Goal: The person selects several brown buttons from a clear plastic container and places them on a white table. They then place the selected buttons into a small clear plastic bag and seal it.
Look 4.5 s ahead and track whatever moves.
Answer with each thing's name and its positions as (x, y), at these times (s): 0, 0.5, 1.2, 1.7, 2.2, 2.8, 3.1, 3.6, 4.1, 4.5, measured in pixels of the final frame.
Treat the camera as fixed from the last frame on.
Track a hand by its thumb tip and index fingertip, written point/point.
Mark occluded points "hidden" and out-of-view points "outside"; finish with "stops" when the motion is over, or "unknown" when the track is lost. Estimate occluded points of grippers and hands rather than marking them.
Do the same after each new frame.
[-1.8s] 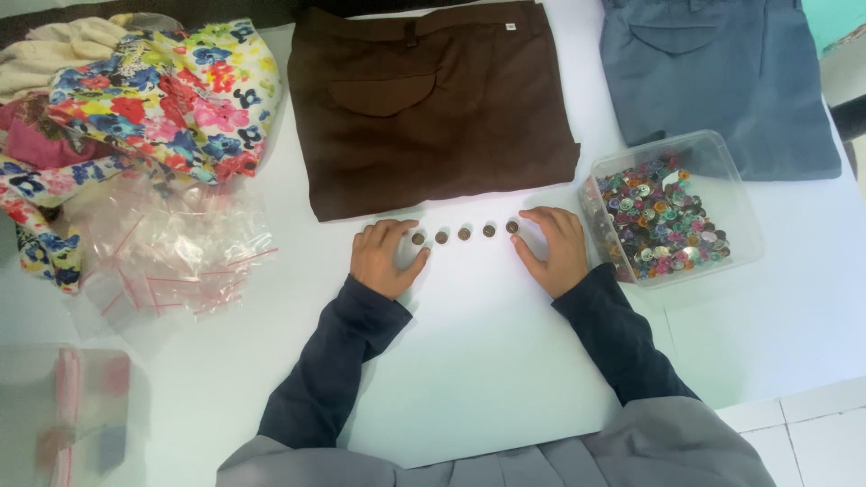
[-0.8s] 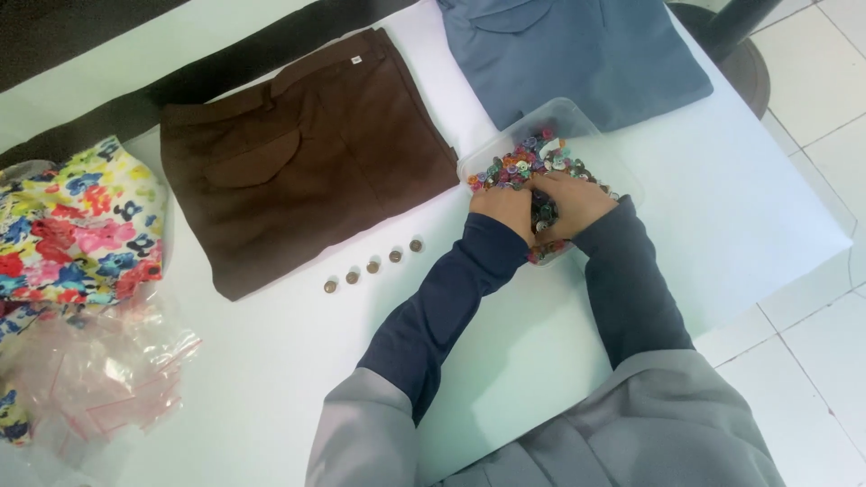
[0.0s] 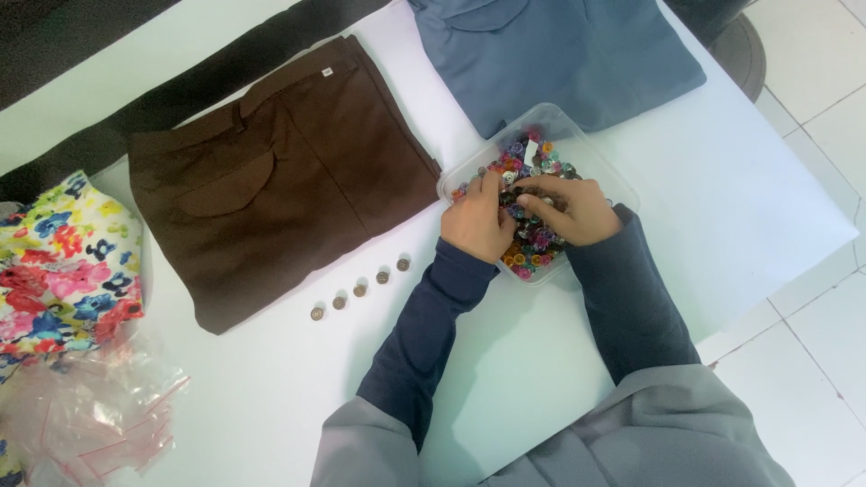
brown button: hidden hidden (494, 217) (391, 320) (379, 305) stops
left hand: (503, 213)/(499, 193) (522, 206)/(519, 189) (487, 220)/(492, 217) (389, 325)/(385, 322) (377, 314)/(377, 306) (380, 326)/(373, 312) (480, 290)/(484, 276) (498, 221)/(501, 218) (509, 212)/(507, 195) (482, 240)/(478, 238)
right hand: (523, 195)/(513, 185) (531, 188)/(518, 189) (498, 226)/(499, 214) (396, 322)/(391, 320) (386, 308)/(383, 303) (402, 309)/(397, 303) (515, 203)/(511, 195) (512, 214)/(510, 198) (513, 193)/(516, 187) (476, 235)/(477, 230)

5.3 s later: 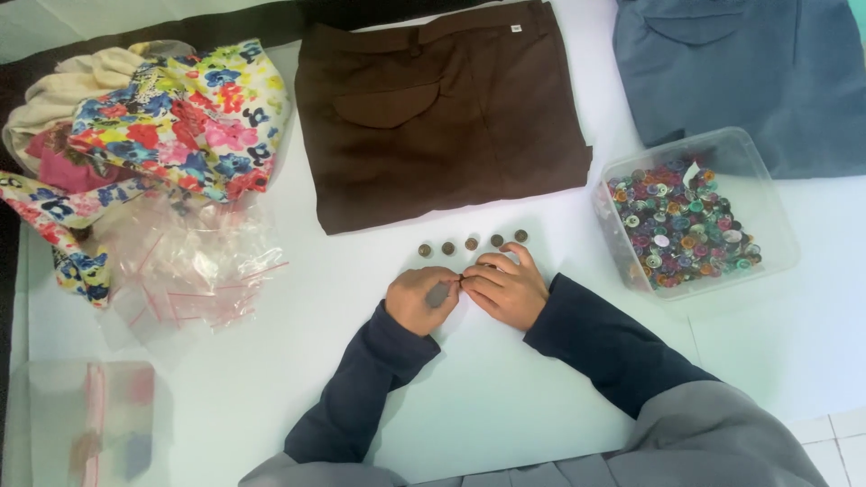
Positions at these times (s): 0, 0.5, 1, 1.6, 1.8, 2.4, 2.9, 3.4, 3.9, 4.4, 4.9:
small clear zip bag: hidden hidden hidden hidden hidden (245, 267) (245, 265) (298, 285) (449, 256) (416, 236) (428, 243)
left hand: (457, 282)/(456, 281) (460, 285)/(458, 274) (461, 285)/(461, 275) (459, 286)/(459, 271) (448, 290)/(444, 269) (256, 301)/(231, 286) (260, 278)/(254, 271) (331, 300)/(330, 305) (469, 279)/(468, 249) (453, 251)/(431, 223) (455, 251)/(433, 227)
right hand: (465, 285)/(468, 286) (481, 278)/(479, 263) (481, 274)/(478, 266) (482, 274)/(474, 259) (461, 298)/(452, 282) (287, 306)/(277, 267) (272, 268)/(262, 263) (333, 296)/(327, 268) (477, 268)/(489, 246) (453, 258)/(452, 256) (459, 253)/(460, 254)

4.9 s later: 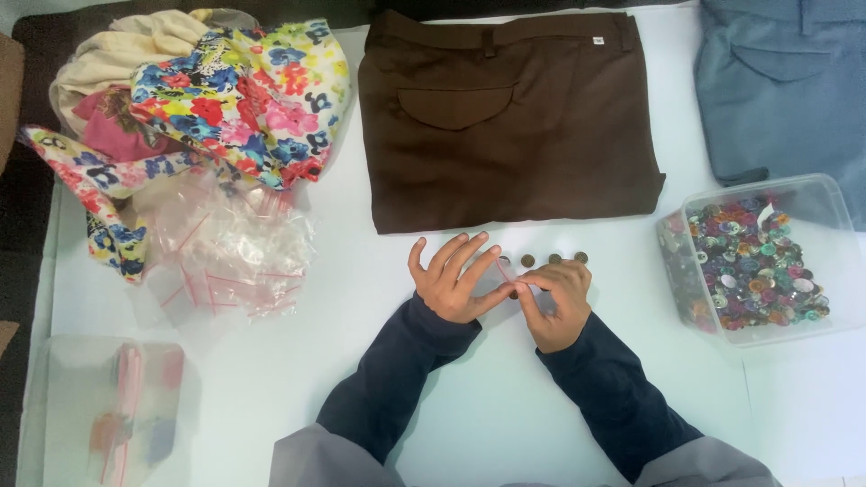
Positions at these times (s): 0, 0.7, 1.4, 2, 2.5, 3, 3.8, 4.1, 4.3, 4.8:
brown button: (476, 265) (476, 265) (476, 265) (476, 265) (476, 265) (476, 265) (476, 265) (476, 265) (476, 265) (527, 281)
small clear zip bag: (490, 264) (477, 255) (496, 237) (505, 281) (489, 283) (495, 284) (478, 285) (464, 266) (441, 259) (463, 278)
left hand: (513, 274)/(500, 248) (508, 268)/(502, 249) (507, 273)/(508, 258) (513, 289)/(511, 260) (504, 277)/(503, 251) (504, 280)/(503, 264) (508, 280)/(483, 266) (501, 268)/(477, 242) (470, 260)/(436, 229) (499, 294)/(476, 249)
right hand: (518, 276)/(520, 278) (496, 294)/(505, 278) (486, 304)/(516, 251) (508, 297)/(506, 275) (504, 286)/(498, 287) (513, 287)/(505, 299) (510, 305)/(498, 287) (513, 301)/(517, 271) (492, 295)/(481, 276) (531, 286)/(532, 288)

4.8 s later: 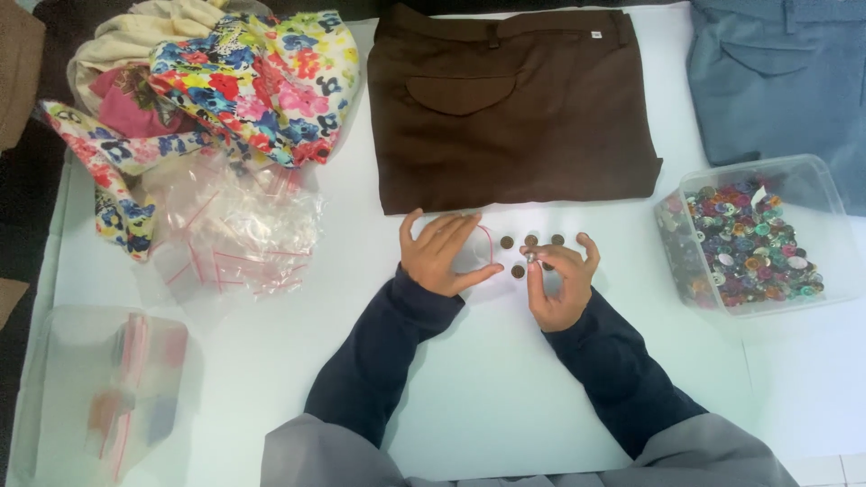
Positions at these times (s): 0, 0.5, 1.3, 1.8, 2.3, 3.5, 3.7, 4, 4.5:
brown button: (517, 271) (517, 271) hidden hidden (518, 270) hidden hidden hidden (404, 275)
small clear zip bag: (468, 246) (446, 254) (493, 267) (455, 245) (498, 274) (350, 226) (330, 218) (380, 228) (332, 228)
left hand: (502, 265)/(480, 218) (437, 245)/(423, 204) (523, 281)/(511, 239) (492, 249)/(447, 214) (524, 285)/(519, 249) (368, 235)/(331, 204) (337, 220)/(313, 195) (346, 212)/(363, 190) (299, 225)/(296, 192)
right hand: (533, 257)/(534, 257) (500, 264)/(496, 245) (511, 271)/(513, 264) (517, 275)/(506, 266) (514, 277)/(521, 274) (415, 277)/(407, 269) (416, 275)/(409, 262) (416, 261)/(402, 240) (413, 281)/(393, 266)

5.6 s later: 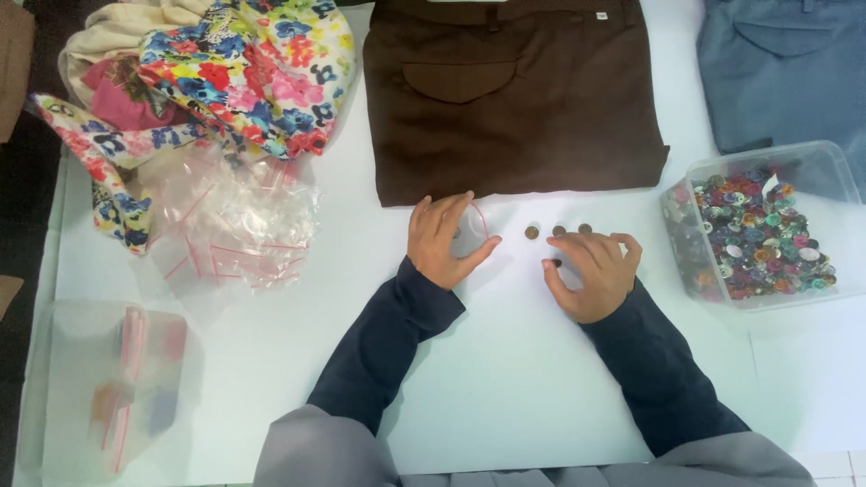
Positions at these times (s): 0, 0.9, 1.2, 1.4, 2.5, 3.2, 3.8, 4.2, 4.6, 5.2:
brown button: (532, 231) (532, 231) (524, 236) (541, 247) hidden hidden hidden hidden hidden hidden
brown button: (559, 231) (559, 231) (559, 231) (559, 231) (544, 253) hidden hidden hidden hidden hidden
brown button: (585, 230) (585, 230) (585, 230) (585, 230) (585, 230) (549, 212) hidden hidden hidden hidden
small clear zip bag: (468, 227) (471, 220) (435, 211) (485, 241) (503, 254) (458, 222) (517, 270) (511, 257) (523, 210) (526, 222)
left hand: (498, 239)/(472, 196) (500, 237)/(469, 190) (455, 219)/(427, 178) (521, 264)/(499, 210) (531, 279)/(520, 224) (483, 228)/(453, 188) (542, 289)/(535, 244) (540, 282)/(520, 228) (494, 226)/(496, 219) (511, 249)/(513, 232)
right hand: (546, 256)/(549, 241) (551, 239)/(540, 231) (526, 242)/(519, 239) (542, 244)/(539, 246) (550, 258)/(552, 251) (557, 239)/(537, 224) (542, 279)/(539, 263) (527, 256)/(523, 249) (565, 239)/(563, 212) (533, 250)/(529, 245)

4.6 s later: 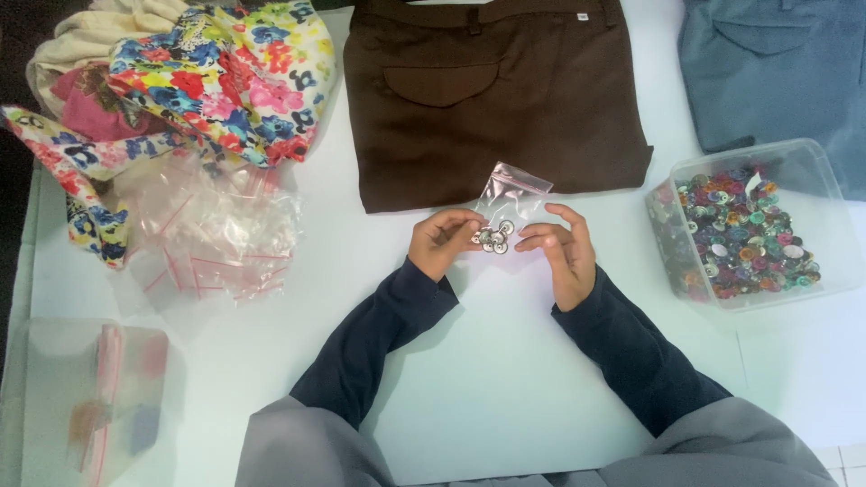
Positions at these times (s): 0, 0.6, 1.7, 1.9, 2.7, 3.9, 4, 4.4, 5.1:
small clear zip bag: (507, 207) (511, 219) (501, 234) (504, 244) (489, 245) (505, 248) (509, 244) (504, 234) (503, 216)
left hand: (479, 225)/(481, 217) (497, 247)/(498, 230) (504, 262)/(505, 239) (501, 262)/(501, 239) (509, 260)/(509, 244) (503, 254)/(508, 241) (502, 244)/(505, 224) (511, 257)/(506, 239) (510, 255)/(506, 237)
right hand: (550, 235)/(548, 208) (519, 248)/(515, 242) (512, 252)/(510, 238) (508, 256)/(514, 249) (507, 260)/(513, 242) (515, 251)/(517, 246) (519, 247)/(523, 247) (521, 248)/(518, 243) (514, 259)/(514, 239)

